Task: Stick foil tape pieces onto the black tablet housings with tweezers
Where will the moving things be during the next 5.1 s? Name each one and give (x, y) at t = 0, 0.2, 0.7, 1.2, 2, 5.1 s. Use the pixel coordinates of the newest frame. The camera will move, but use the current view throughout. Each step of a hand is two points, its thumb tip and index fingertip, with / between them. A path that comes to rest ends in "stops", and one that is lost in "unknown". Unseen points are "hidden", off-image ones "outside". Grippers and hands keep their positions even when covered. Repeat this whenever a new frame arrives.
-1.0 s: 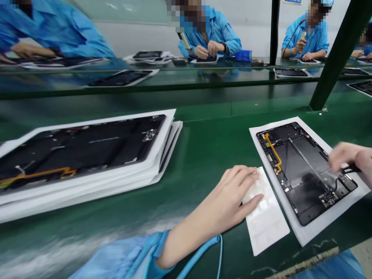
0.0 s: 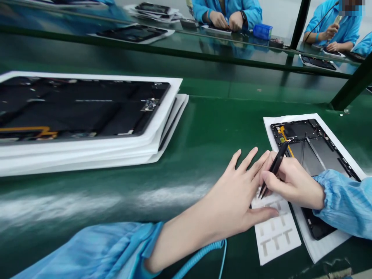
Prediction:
black tweezers: (276, 166) (275, 167) (280, 163) outside (369, 236) (366, 227)
T-shaped foil tape piece: hidden hidden (265, 202) (312, 222) (310, 222) (309, 223)
right hand: (262, 175)/(271, 182) (262, 174)/(271, 182) (259, 168)/(272, 180) (342, 216)/(346, 236) (334, 217)/(340, 236) (336, 212)/(339, 231)

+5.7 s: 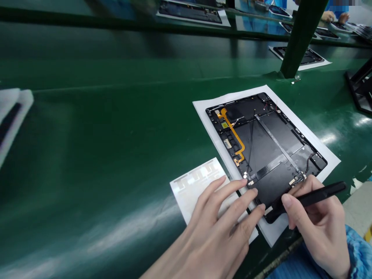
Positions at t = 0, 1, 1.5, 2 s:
black tweezers: (308, 199) (310, 196) (314, 186) (329, 172)
left hand: (235, 224)/(265, 211) (236, 236)/(264, 228) (253, 248)/(264, 224) unknown
right hand: (283, 195)/(292, 221) (281, 207)/(286, 208) (288, 195)/(291, 198) (298, 181)/(299, 183)

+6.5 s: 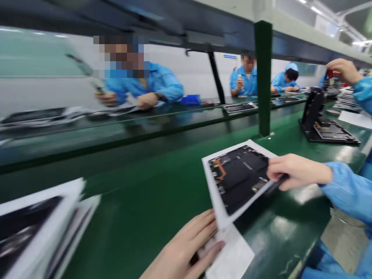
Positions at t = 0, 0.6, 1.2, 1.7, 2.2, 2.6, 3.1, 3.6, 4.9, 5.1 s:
black tweezers: (277, 184) (276, 179) (226, 195) (226, 191) (239, 182) (295, 217) (295, 225) (297, 227) (288, 225) (292, 221)
black tablet housing on white liner: (241, 176) (256, 197) stops
T-shaped foil tape piece: hidden hidden hidden hidden (230, 225) (260, 241) stops
left hand: (214, 248)/(223, 223) (229, 246)/(231, 213) (221, 244)/(228, 222) (219, 245)/(226, 230) (215, 241)/(224, 227) (256, 275)/(266, 266) (250, 269)/(267, 255) (249, 270)/(263, 263) (247, 278)/(266, 259) (234, 273)/(260, 248)
right hand: (280, 180)/(278, 184) (260, 168)/(269, 196) (212, 199)/(224, 201) (217, 198)/(223, 200) (219, 199)/(238, 196) (276, 218)/(285, 234) (276, 220)/(283, 242) (276, 223)/(283, 245) (268, 227)/(275, 245) (272, 223)/(280, 242)

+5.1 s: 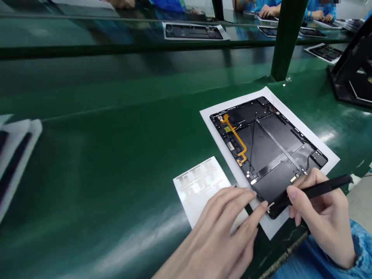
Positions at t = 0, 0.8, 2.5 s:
black tweezers: (313, 191) (310, 197) (297, 192)
black tablet housing on white liner: (267, 152) (267, 152) (275, 154)
left hand: (236, 226)/(267, 208) (242, 221)/(269, 206) (230, 131)/(226, 110)
right hand: (285, 187)/(293, 207) (283, 199)/(286, 212) (301, 185)/(298, 192)

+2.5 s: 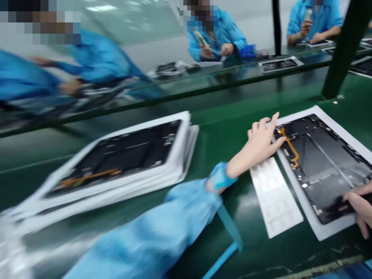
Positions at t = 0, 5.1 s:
left hand: (283, 139)/(281, 123) (290, 172)/(292, 159)

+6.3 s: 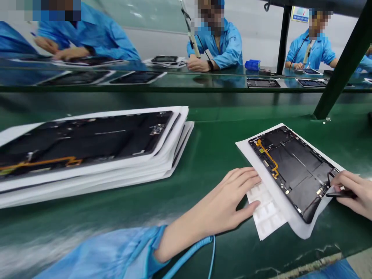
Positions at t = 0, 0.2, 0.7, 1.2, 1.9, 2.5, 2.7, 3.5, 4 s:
black tweezers: (343, 194) (355, 215) (351, 203) (352, 195) (265, 157) (264, 160) (261, 160) (364, 187) (350, 209)
black tablet housing on white liner: (295, 169) (299, 178) (303, 171) (307, 166) (303, 169) stops
T-shaped foil tape piece: hidden hidden hidden hidden hidden hidden (254, 183) (319, 183) (305, 208)
left hand: (257, 200)/(264, 183) (257, 198)/(264, 178) (245, 193)/(257, 182) (248, 194)/(255, 187) (253, 194)/(253, 191) (253, 193)/(253, 193) (254, 194)/(253, 195) (310, 219)/(306, 224) (291, 232)/(295, 232)
right hand: (339, 191)/(336, 195) (346, 213)/(335, 210) (351, 200)/(338, 201) (347, 194)/(341, 195) (249, 156)/(260, 162) (252, 164)/(261, 165) (247, 165)/(260, 166) (344, 178)/(348, 190) (329, 198)/(329, 214)

